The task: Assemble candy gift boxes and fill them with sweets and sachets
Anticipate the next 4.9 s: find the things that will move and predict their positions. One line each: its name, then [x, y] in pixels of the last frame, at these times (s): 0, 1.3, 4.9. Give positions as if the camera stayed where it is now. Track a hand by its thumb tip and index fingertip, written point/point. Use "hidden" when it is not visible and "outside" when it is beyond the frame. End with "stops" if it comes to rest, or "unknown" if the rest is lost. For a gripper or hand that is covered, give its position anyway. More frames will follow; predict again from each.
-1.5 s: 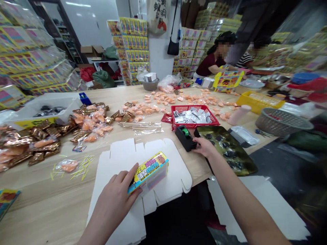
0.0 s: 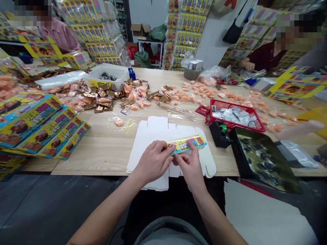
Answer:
colourful printed gift box: [181, 146] outside [8, 104]
colourful gift box with white inside: [169, 133] [178, 147] [190, 146]
left hand: [172, 158]/[176, 147] [16, 138]/outside [168, 132]/[165, 130]
right hand: [176, 152]/[188, 141] [162, 176]/[159, 176] [173, 132]/[169, 129]

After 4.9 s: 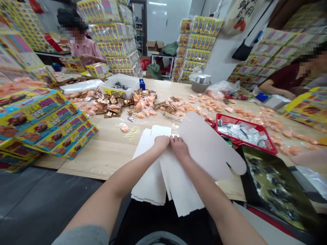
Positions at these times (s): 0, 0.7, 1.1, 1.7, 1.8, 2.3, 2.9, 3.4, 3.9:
colourful gift box with white inside: [192, 160] [194, 163] [186, 167] [169, 168] [172, 164] [172, 168] [178, 160] [179, 160] [176, 162]
left hand: [169, 144]/[167, 141] [161, 153]/[166, 145] [177, 202]/[175, 199] [161, 187]/[158, 189] [156, 181]/[156, 182] [168, 207]/[167, 187] [168, 180]/[168, 171] [165, 176]/[163, 179] [169, 189]/[174, 187]
right hand: [175, 144]/[171, 140] [180, 153]/[175, 144] [190, 195]/[182, 183] [182, 165]/[179, 166] [189, 167]/[183, 179] [194, 184]/[188, 188] [185, 177]/[190, 172] [175, 182]/[173, 180] [234, 194]/[229, 185]

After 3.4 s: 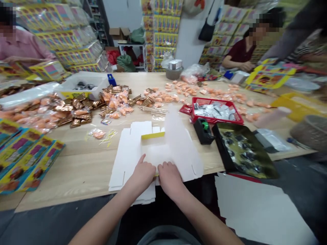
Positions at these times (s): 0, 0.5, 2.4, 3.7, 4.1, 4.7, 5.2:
small foil tray: hidden hidden hidden [158, 156] [146, 152] [160, 153] [159, 153]
packet of wooden skewers: hidden hidden hidden [183, 104] [189, 165] [172, 168] [173, 170]
left hand: [152, 172]/[151, 174] [157, 183]/[162, 179] [166, 166]/[169, 163] [154, 168]/[159, 168] [144, 169]/[152, 166] [158, 167]/[164, 164] [156, 168]/[162, 166]
right hand: [162, 175]/[160, 173] [213, 170]/[208, 164] unknown

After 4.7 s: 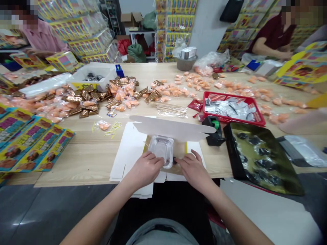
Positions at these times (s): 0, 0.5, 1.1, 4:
left hand: [158, 165]/[164, 163] [154, 167]/[161, 165] [155, 167]/[159, 165] [160, 177]/[163, 162]
right hand: [180, 165]/[173, 162] [180, 157]/[177, 154] [175, 159]/[174, 156] [241, 120]/[240, 127]

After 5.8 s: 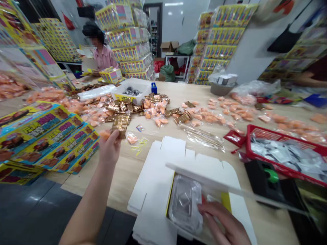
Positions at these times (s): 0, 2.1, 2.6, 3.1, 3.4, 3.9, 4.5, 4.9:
colourful gift box with white inside: [199, 204] hidden hidden hidden [186, 199] [190, 209] stops
red and silver sachets: [207, 203] hidden hidden [199, 201] stops
brown sachet with orange sweet packet: [116, 128] hidden hidden [169, 196] stops
orange sweet in clear wrapper: hidden hidden hidden [224, 126] [259, 137] [226, 233] [194, 206] [196, 203]
orange sweet in clear wrapper: hidden hidden hidden hidden [254, 141] outside [169, 197] [169, 194]
right hand: [204, 217]/[197, 208] [243, 112]/[246, 109] unknown

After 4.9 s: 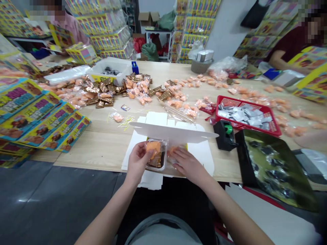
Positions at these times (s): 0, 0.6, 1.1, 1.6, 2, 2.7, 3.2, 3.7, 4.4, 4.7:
colourful gift box with white inside: [168, 153] [168, 153] [167, 150] [164, 172] [172, 147] [173, 144] [177, 146] [171, 145] [176, 147] [177, 144]
brown sachet with orange sweet packet: [156, 159] [157, 155] [159, 153] hidden hidden hidden hidden hidden hidden hidden
orange sweet in clear wrapper: [153, 147] [179, 168] [178, 163] hidden hidden hidden hidden hidden hidden hidden
left hand: [154, 149]/[149, 144] [156, 161]/[158, 151] [142, 129]/[139, 125] [139, 178]/[147, 163] [153, 153]/[155, 140] [158, 148]/[154, 138] [154, 142]/[142, 122] [146, 136]/[151, 125] [172, 154]/[185, 142] [172, 150]/[186, 142]
right hand: [176, 160]/[170, 154] [181, 158]/[177, 158] [201, 137]/[208, 139] [185, 186]/[186, 170] [189, 161]/[189, 146] [200, 132]/[197, 135] [196, 153]/[197, 140] [189, 151]/[193, 138] [216, 140]/[214, 135] [234, 138]/[235, 140]

